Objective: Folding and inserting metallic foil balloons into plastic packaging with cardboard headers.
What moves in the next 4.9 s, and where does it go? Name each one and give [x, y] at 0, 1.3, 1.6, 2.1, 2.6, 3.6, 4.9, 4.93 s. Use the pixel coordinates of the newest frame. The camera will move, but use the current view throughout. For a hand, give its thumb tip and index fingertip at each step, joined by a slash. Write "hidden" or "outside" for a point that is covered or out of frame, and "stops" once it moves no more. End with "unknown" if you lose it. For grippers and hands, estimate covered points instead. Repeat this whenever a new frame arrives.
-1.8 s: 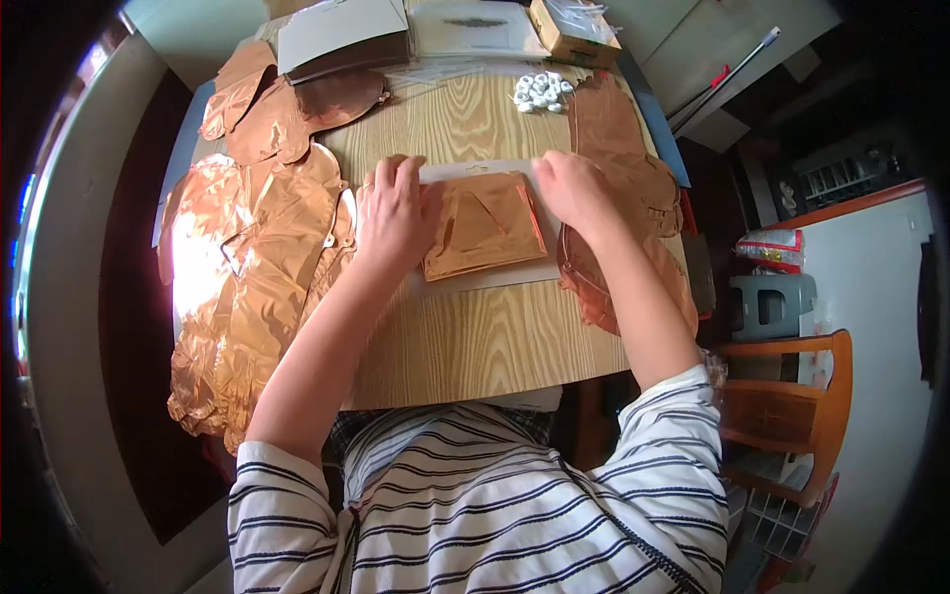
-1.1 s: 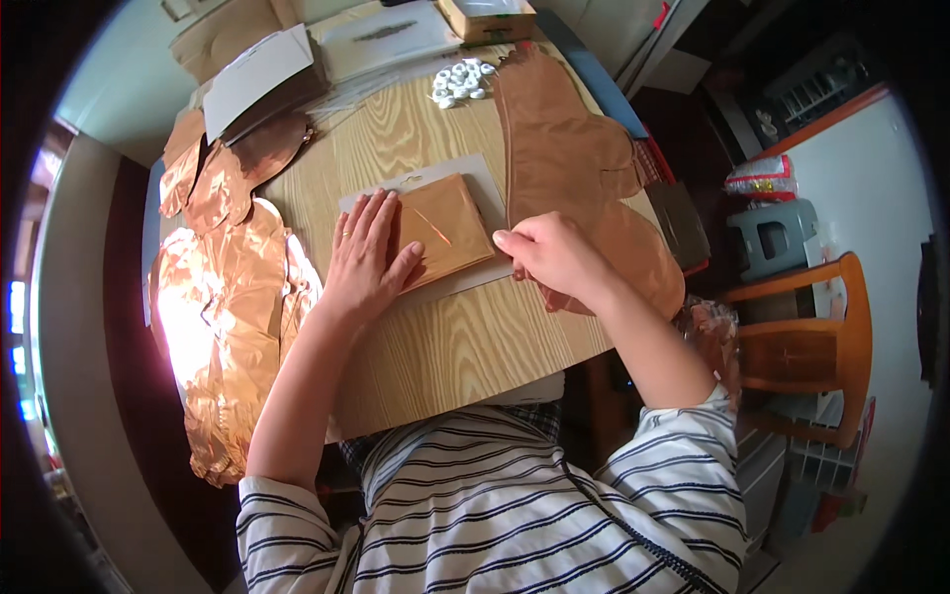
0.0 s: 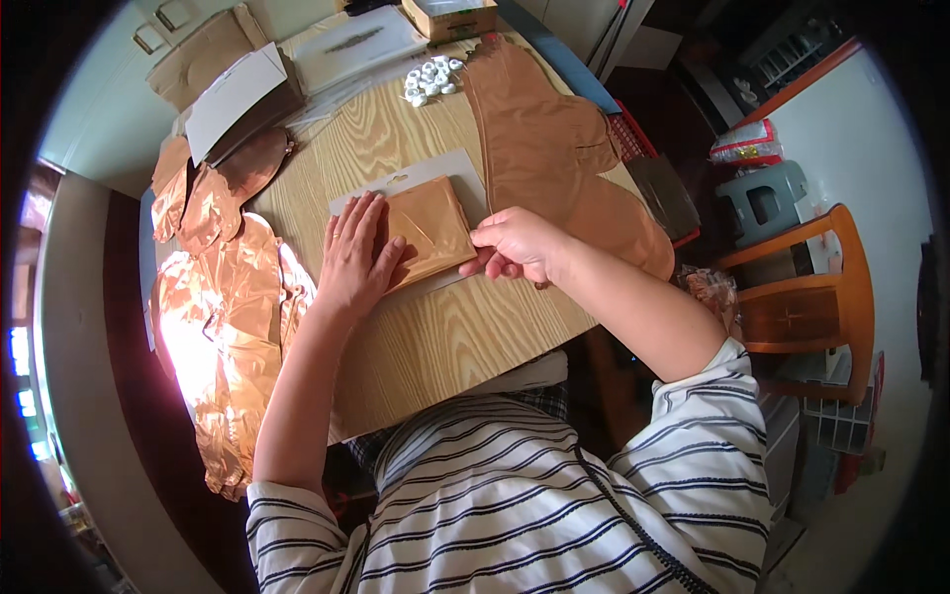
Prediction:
left hand: [397, 240]/[375, 197] [402, 251]/[386, 199] [405, 254]/[385, 201] [411, 249]/[394, 197] [412, 245]/[396, 194] [465, 246]/[453, 168] [359, 210]/[349, 190] [358, 210]/[350, 192]
right hand: [469, 239]/[466, 251] [459, 218]/[466, 232] [452, 217]/[457, 227] [451, 204]/[466, 217] [449, 209]/[460, 218] [460, 204]/[464, 183] [423, 228]/[433, 172] [424, 228]/[433, 172]

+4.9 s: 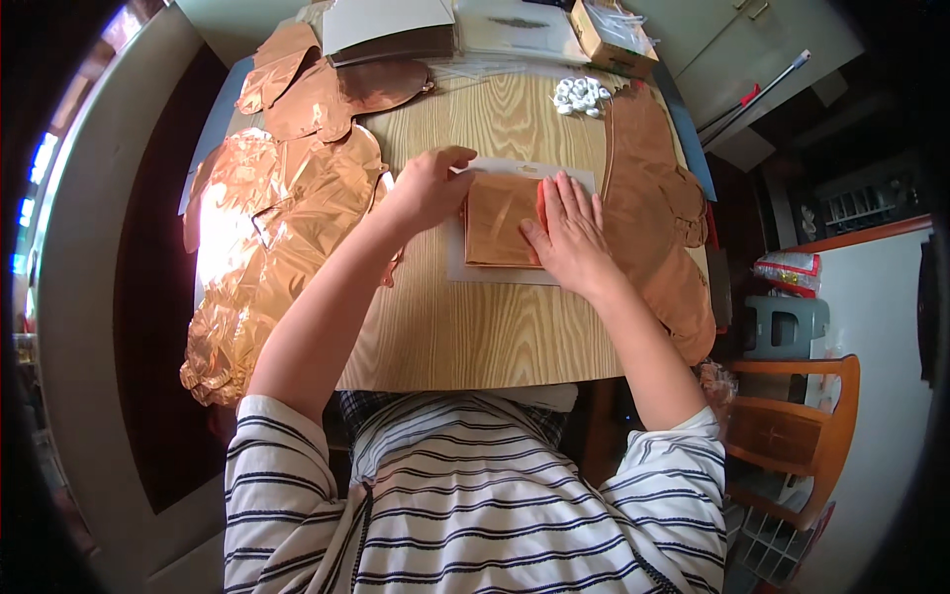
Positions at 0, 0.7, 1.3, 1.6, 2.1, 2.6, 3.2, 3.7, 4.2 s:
left hand: [474, 177]/[469, 158] [473, 172]/[466, 146] [477, 181]/[469, 158] [481, 201]/[469, 171] [523, 244]/[496, 182] [522, 245]/[498, 180] [514, 245]/[496, 180] [501, 221]/[485, 166] [506, 253]/[485, 185]
right hand: [524, 224]/[552, 178] [520, 218]/[556, 177] [519, 220]/[557, 177] [522, 220]/[558, 179] [524, 218]/[560, 179] [560, 197]/[578, 171] [528, 228]/[554, 178] stops

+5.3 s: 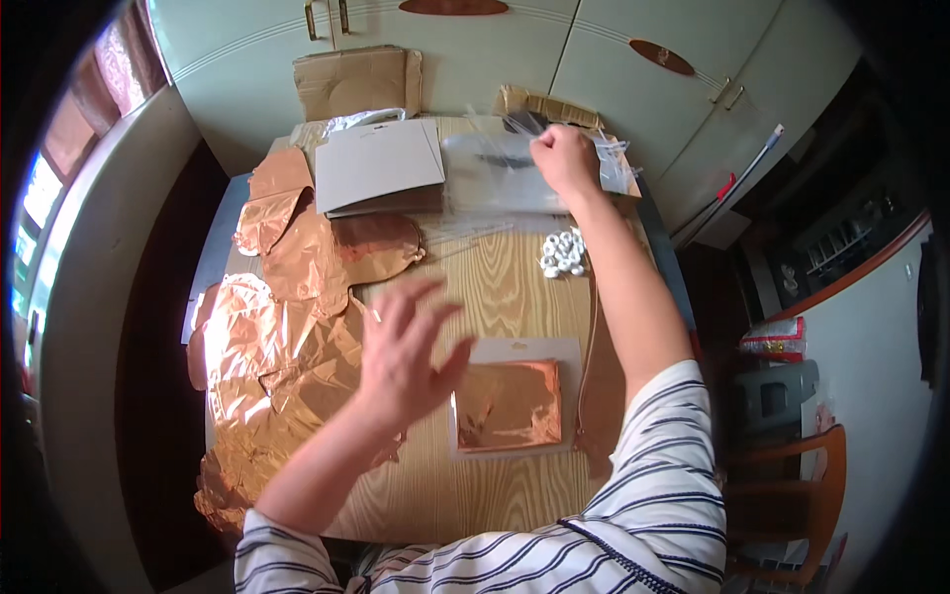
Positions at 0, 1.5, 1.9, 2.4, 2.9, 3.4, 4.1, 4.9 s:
folded copper foil balloon: [508, 404] [492, 506] [493, 504] [500, 520] [505, 507] [510, 504] [499, 498] [480, 503]
gray cardboard header card: [514, 398] [495, 504] [496, 502] [503, 519] [507, 509] [511, 504] [501, 499] [482, 503]
clear plastic bag with warning text: [497, 156] [469, 400] [471, 400] [469, 410] [470, 431] [475, 447] [455, 472] [463, 479]
left hand: [465, 341]/[461, 305] [428, 400]/[449, 376] [430, 415]/[449, 392] [439, 435]/[450, 416] [449, 457]/[457, 443] [458, 471]/[458, 458] [455, 509]/[462, 496] [454, 499]/[472, 478]
right hand: [537, 145]/[541, 150] [527, 479]/[531, 458] [562, 550]/[555, 536] [528, 550]/[519, 542] [535, 533]/[532, 518] [535, 531]/[531, 527] [521, 529]/[503, 527] [503, 536]/[492, 523]

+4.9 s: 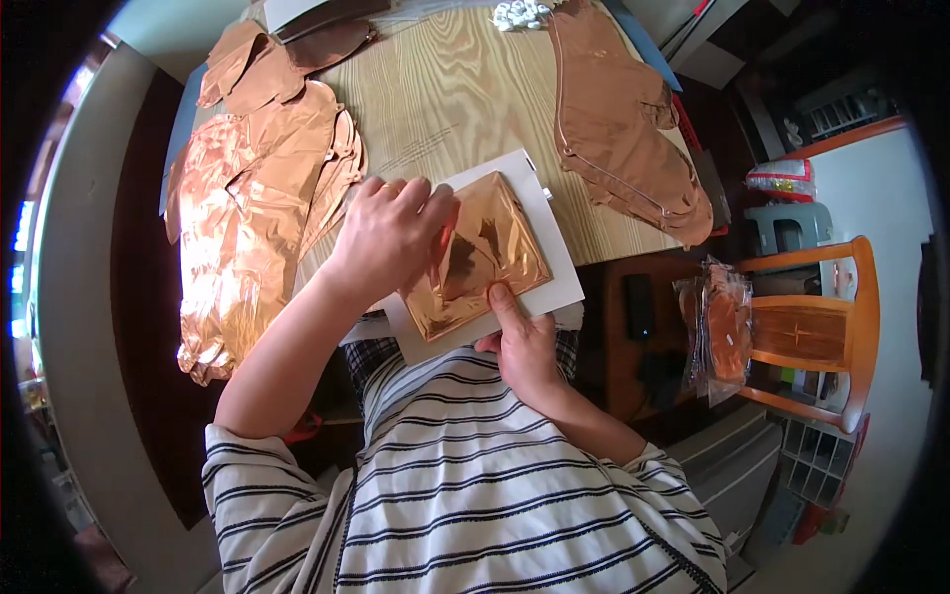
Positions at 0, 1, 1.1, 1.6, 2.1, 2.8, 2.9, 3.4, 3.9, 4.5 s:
folded copper foil balloon: [471, 257] [449, 330] [453, 362] [469, 367] [464, 328] [469, 348] [468, 352] [462, 303] [461, 271] [453, 254]
gray cardboard header card: [473, 257] [450, 325] [456, 357] [469, 364] [466, 313] [471, 333] [471, 333] [466, 294] [462, 274] [453, 254]
clear plastic bag with warning text: [438, 208] [443, 280] [453, 306] [467, 334] [465, 306] [471, 332] [471, 333] [466, 295] [462, 274] [454, 254]
left hand: [432, 237]/[445, 197] [375, 275]/[386, 246] [384, 296]/[400, 269] [382, 356]/[418, 351] [421, 358]/[420, 325] [400, 362]/[407, 328] [398, 375]/[408, 343] [425, 392]/[393, 313] [419, 356]/[395, 307] [426, 334]/[427, 329]
right hand: [501, 281]/[488, 277] [543, 366]/[507, 335] [587, 341]/[539, 312] [563, 297]/[542, 298] [548, 294]/[529, 293] [559, 333]/[535, 329] [564, 350]/[541, 344] [539, 359]/[565, 274] [528, 351]/[568, 266] [529, 315]/[519, 307]

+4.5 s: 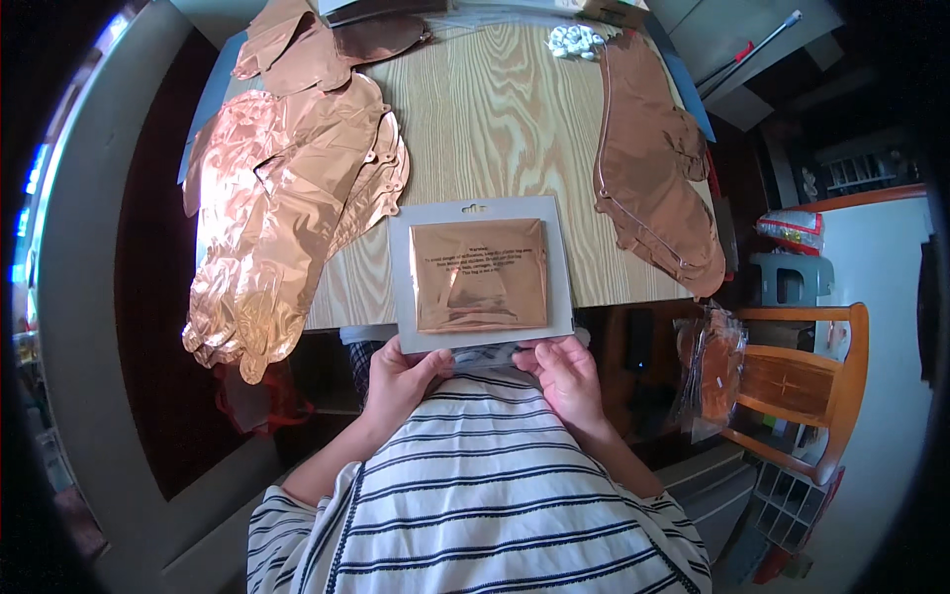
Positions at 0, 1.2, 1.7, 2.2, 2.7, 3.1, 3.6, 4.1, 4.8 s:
folded copper foil balloon: [479, 275] [482, 252] [489, 234] stops
gray cardboard header card: [479, 275] [485, 250] [490, 232] stops
clear plastic bag with warning text: [479, 275] [485, 252] [493, 227] stops
clear plastic straw: hidden hidden hidden [453, 34] [552, 238] [580, 279] [565, 253] stops
thin adhesive liner strip: hidden hidden hidden hidden hidden hidden hidden [512, 301] [535, 335]
left hand: [444, 350]/[444, 344] [475, 322]/[507, 284] [480, 306]/[509, 270] [486, 310]/[509, 274] [486, 301]/[494, 280] [491, 285]/[497, 272] [493, 295]/[497, 282] [498, 295]/[517, 280] [504, 316]/[531, 296]
right hand: [544, 344]/[534, 334] [538, 311]/[513, 320] [556, 104]/[555, 111] [475, 31]/[478, 28] [587, 256]/[595, 250] [567, 315]/[573, 311] [566, 297]/[576, 272] [575, 308]/[582, 290] [546, 373]/[557, 366]

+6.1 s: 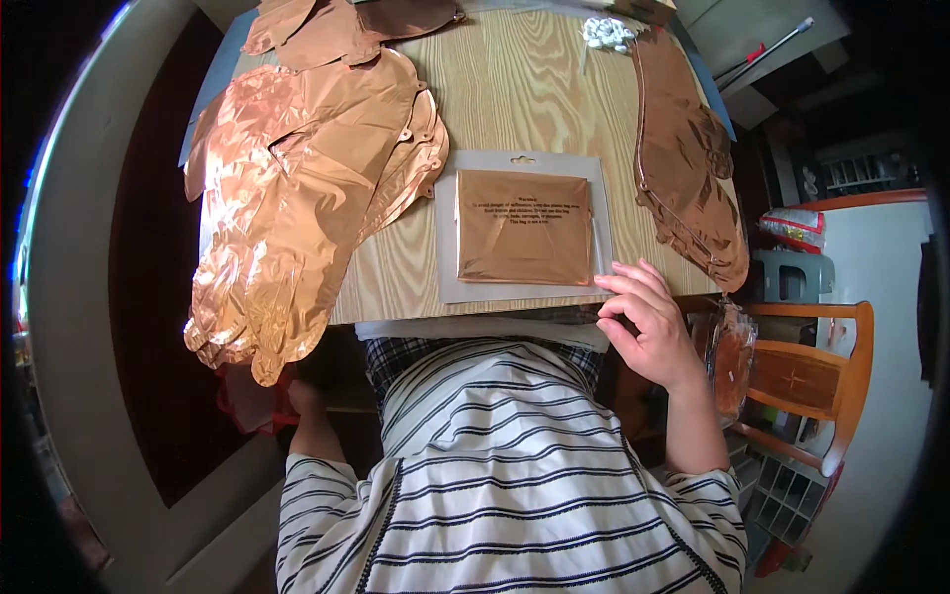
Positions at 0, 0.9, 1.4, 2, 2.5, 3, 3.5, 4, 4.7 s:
folded copper foil balloon: [524, 227] [524, 227] [524, 227] [524, 227] [535, 280] [599, 231] [584, 218] [625, 206] [743, 213]
gray cardboard header card: [522, 226] [522, 226] [522, 226] [522, 226] [533, 275] [600, 220] [581, 210] [629, 190] [744, 212]
clear plastic bag with warning text: [522, 229] [522, 229] [531, 244] [520, 232] [532, 276] [595, 220] [576, 210] [622, 190] [743, 212]
clear plastic straw: [598, 245] [598, 245] [598, 245] [598, 245] [601, 313] [629, 293] [658, 272] [686, 252] hidden
left hand: [310, 378]/[302, 379] [367, 370]/[345, 364] [460, 326]/[463, 310] [433, 297]/[430, 254] [503, 339]/[532, 304] [475, 299]/[451, 174] [500, 207]/[489, 153] [554, 163]/[561, 128] [501, 220]/[503, 197]
right hand: [603, 323]/[611, 315] [592, 335]/[602, 309] [599, 316]/[610, 307] [597, 288]/[619, 268] [598, 339]/[587, 322] [664, 294]/[658, 282] [693, 215]/[673, 184] [728, 158]/[710, 151] [766, 240]/[764, 239]

